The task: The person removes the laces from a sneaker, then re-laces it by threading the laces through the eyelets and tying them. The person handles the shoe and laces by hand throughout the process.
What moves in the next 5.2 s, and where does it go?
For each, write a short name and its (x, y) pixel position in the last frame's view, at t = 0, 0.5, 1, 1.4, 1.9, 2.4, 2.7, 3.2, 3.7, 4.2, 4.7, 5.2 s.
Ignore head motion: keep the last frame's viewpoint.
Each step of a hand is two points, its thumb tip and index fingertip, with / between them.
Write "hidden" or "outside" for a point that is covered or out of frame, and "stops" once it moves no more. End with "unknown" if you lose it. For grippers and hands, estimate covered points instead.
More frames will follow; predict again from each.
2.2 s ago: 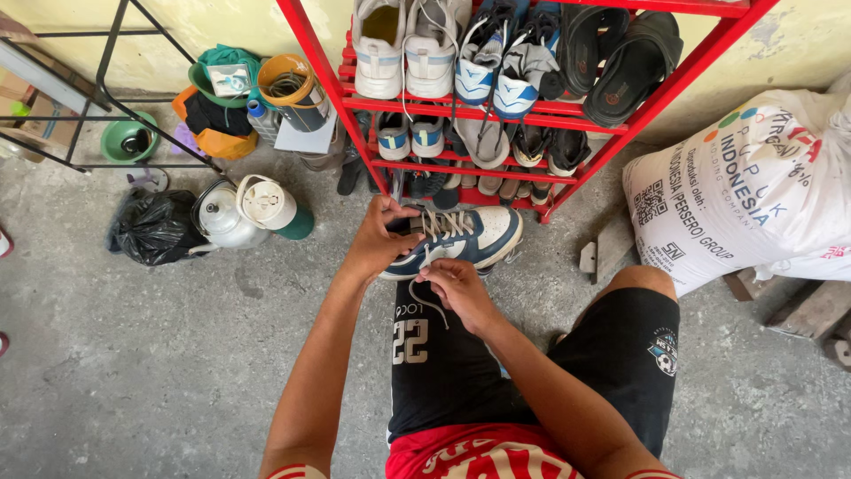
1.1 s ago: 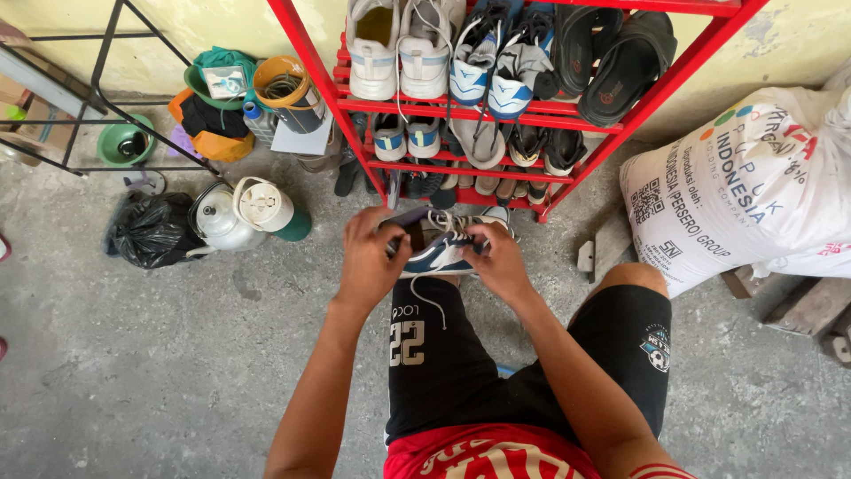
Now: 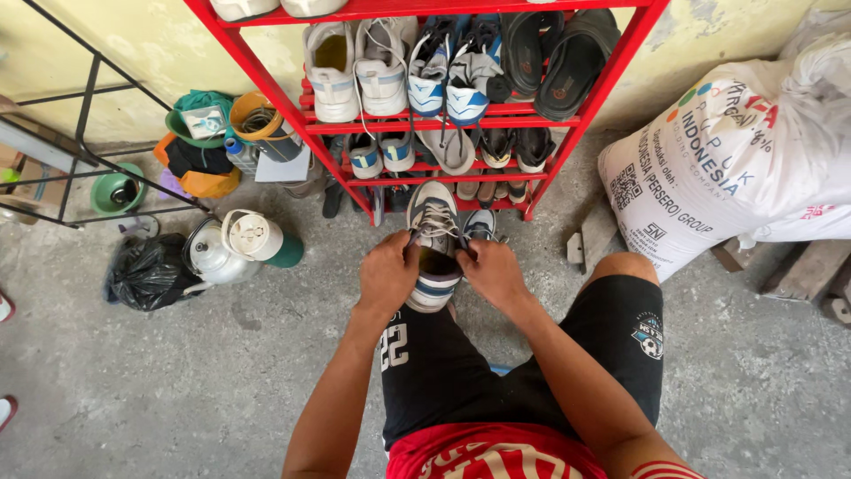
navy and white sneaker: (432, 247) (453, 250) (504, 255) (522, 257) (474, 176) outside outside outside outside outside outside outside
left hand: (416, 243)/(408, 245) (429, 243)/(422, 247) (485, 247)/(478, 253) (513, 247)/(496, 260) (478, 191)/(445, 176) (405, 2)/outside (417, 13)/outside (432, 47)/(429, 8) (366, 54)/(344, 22) (346, 40)/outside (363, 35)/outside (453, 212)/(448, 194)
right hand: (458, 252)/(473, 259) (478, 248)/(489, 257) (494, 299)/(507, 271) (516, 302)/(528, 280) (489, 261)/(510, 239) (429, 25)/outside (446, 16)/outside (441, 51)/outside (432, 92)/(441, 40) (447, 39)/outside (432, 44)/outside (424, 183)/(431, 146)

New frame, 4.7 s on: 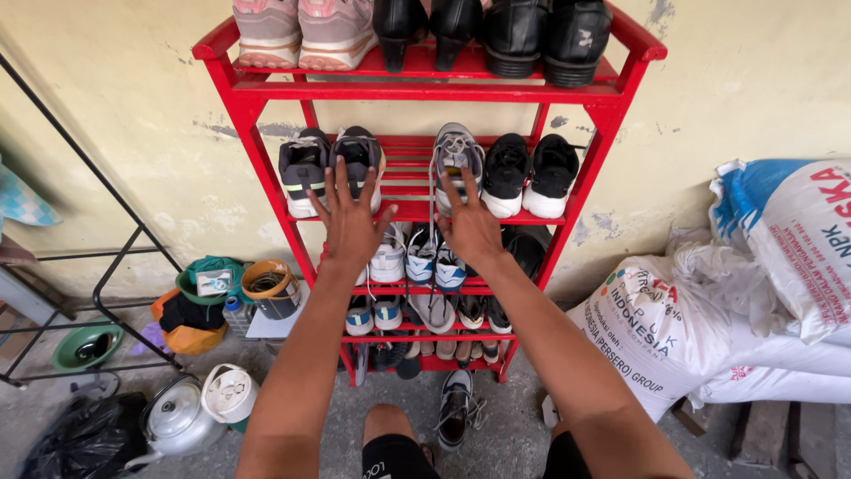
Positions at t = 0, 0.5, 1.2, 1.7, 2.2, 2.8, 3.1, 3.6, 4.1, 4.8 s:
navy and white sneaker: (455, 407) (455, 407) (455, 407) (382, 346) (403, 329) (412, 327) (413, 355) (412, 385) (412, 393) (408, 398)
white shoelace: (477, 412) (477, 412) (477, 412) (477, 412) (445, 375) (411, 335) (404, 351) (394, 382) (436, 348) (415, 360)
left hand: (392, 209)/(370, 173) (450, 341)/(445, 325) (416, 352)/(410, 349) (390, 363)/(383, 363) (405, 360)/(403, 363) (400, 389)/(395, 380) (405, 419)/(401, 407) (411, 443)/(406, 436) (387, 437)/(378, 427) (386, 444)/(368, 401)
right hand: (439, 216)/(444, 173) (436, 310)/(442, 282) (409, 333)/(417, 314) (437, 350)/(448, 327) (400, 329)/(401, 303) (416, 348)/(415, 339) (402, 387)/(410, 383) (403, 418)/(425, 416) (442, 345)/(436, 347) (391, 416)/(379, 396)

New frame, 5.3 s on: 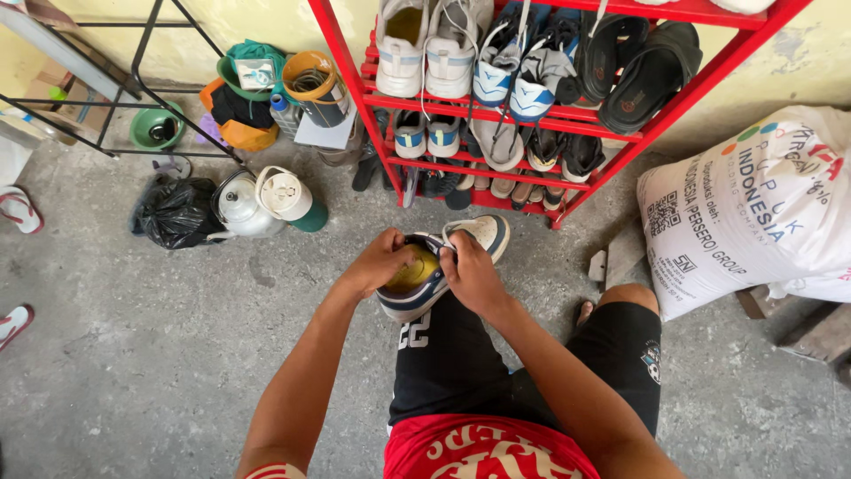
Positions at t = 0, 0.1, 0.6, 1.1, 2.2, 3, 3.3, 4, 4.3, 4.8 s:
navy and white sneaker: (443, 266) (440, 268) (438, 263) (444, 242) (441, 275) (448, 262) (449, 256) (447, 260) (451, 260) (456, 258)
white shoelace: (449, 242) (450, 236) (454, 229) (425, 205) (457, 254) (482, 221) (481, 218) (477, 218) (479, 218) (485, 220)
yellow insole: (414, 270) (410, 270) (332, 201) (279, 188) (406, 249) (396, 280) (412, 270) (419, 260) (424, 267) (422, 277)
left hand: (412, 257)/(403, 248) (409, 251)/(404, 245) (312, 248)/(300, 234) (294, 246)/(291, 229) (378, 275)/(374, 242) (376, 286)/(386, 265) (402, 281)/(400, 259) (411, 270)/(422, 256) (424, 265)/(426, 260) (437, 262)/(444, 245)
right hand: (443, 250)/(452, 245) (446, 251)/(455, 244) (450, 243)/(457, 234) (421, 205)/(433, 199) (453, 232)/(460, 230) (488, 199)/(488, 212) (483, 197)/(485, 213) (474, 218)/(475, 219) (475, 219)/(475, 219) (480, 221)/(480, 214)

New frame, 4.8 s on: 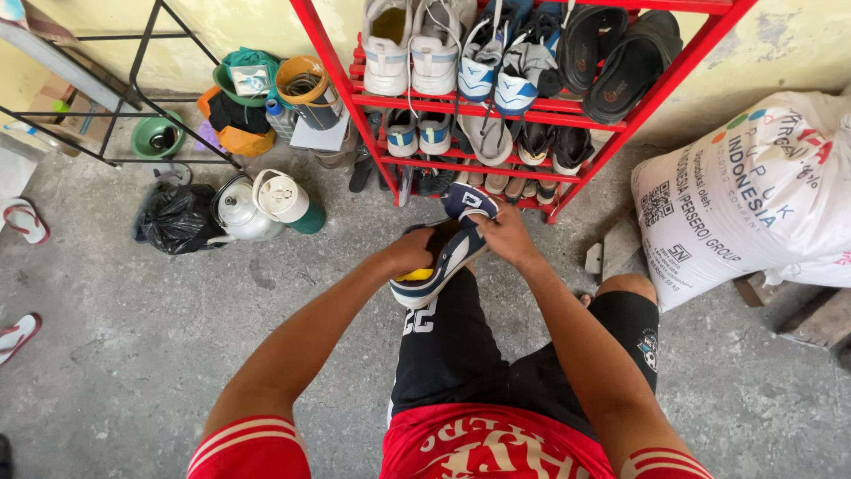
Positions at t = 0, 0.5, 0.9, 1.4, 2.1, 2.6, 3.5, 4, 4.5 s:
white shoelace: (475, 213) (481, 218) (480, 221) (478, 226) (482, 226) (493, 226) (486, 231) (504, 226) (498, 220)
yellow insole: (416, 273) (423, 285) (424, 276) (406, 285) hidden hidden (425, 258) (418, 255) (432, 248)
left hand: (430, 258)/(437, 240) (448, 264)/(461, 233) (450, 260)/(469, 231) (441, 253)/(447, 238) (415, 249)/(425, 235) (414, 255)/(420, 249) (400, 278)/(402, 270) (401, 301)/(392, 279) (424, 266)/(423, 252)
right hand: (471, 215)/(470, 208) (476, 217)/(475, 215) (471, 214)/(469, 215) (478, 220)/(477, 226) (483, 216)/(487, 229) (492, 217)/(497, 229) (478, 221)/(480, 233) (502, 221)/(504, 232) (490, 218)/(498, 227)

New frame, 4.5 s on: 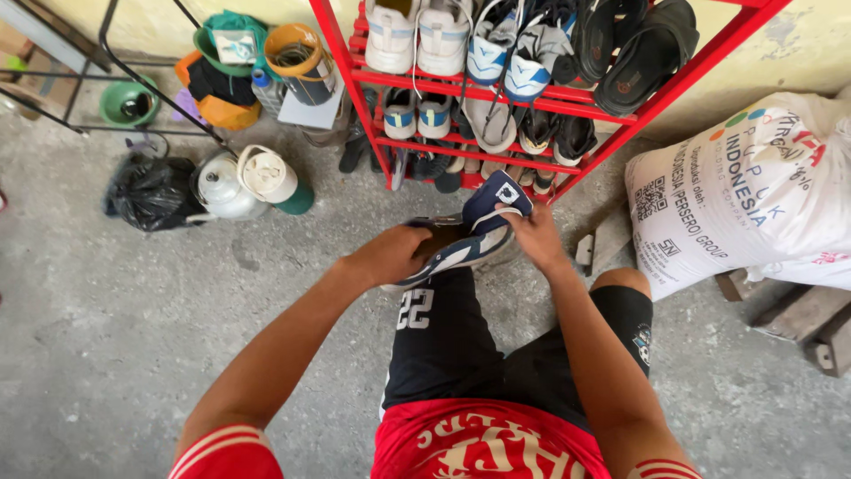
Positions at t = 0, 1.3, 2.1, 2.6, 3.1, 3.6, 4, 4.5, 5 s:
white shoelace: (505, 212) (516, 206) (484, 224) (481, 217) (506, 192) (449, 211) (454, 234) (456, 238) (479, 231)
left hand: (431, 258)/(429, 244) (434, 264)/(467, 230) (448, 261)/(463, 234) (454, 241)/(455, 236) (457, 252)/(461, 233) (450, 217)/(458, 210) (443, 219)/(445, 213) (454, 227)/(452, 225) (451, 233)/(455, 215)
right hand: (498, 210)/(505, 219) (506, 216)/(505, 214) (476, 233)/(486, 225) (472, 227)/(479, 223) (509, 192)/(488, 198) (460, 230)/(452, 243) (467, 253)/(461, 266) (471, 247)/(473, 245) (478, 212)/(474, 213)

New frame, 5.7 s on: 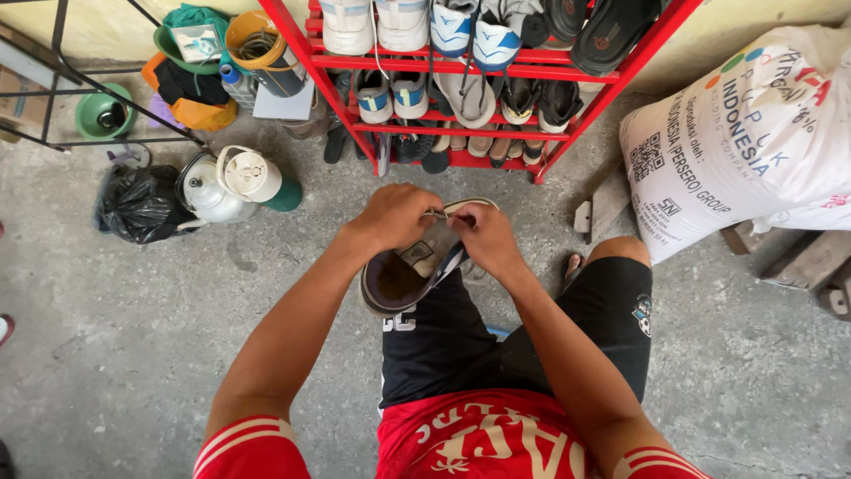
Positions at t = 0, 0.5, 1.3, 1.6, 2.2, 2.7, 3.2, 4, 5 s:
left hand: (430, 222)/(439, 214) (429, 228)/(437, 218) (429, 227)/(437, 219) (428, 227)/(436, 219) (429, 227)/(437, 220) (437, 233)/(445, 228) (437, 235)/(443, 230) (439, 229)/(442, 221) (434, 226)/(440, 217)
right hand: (454, 224)/(454, 220) (448, 230)/(448, 229) (448, 230)/(453, 232) (447, 230)/(454, 231) (446, 232)/(455, 230) (458, 238)/(467, 237) (457, 238)/(464, 238) (451, 233)/(457, 230) (455, 229)/(462, 231)

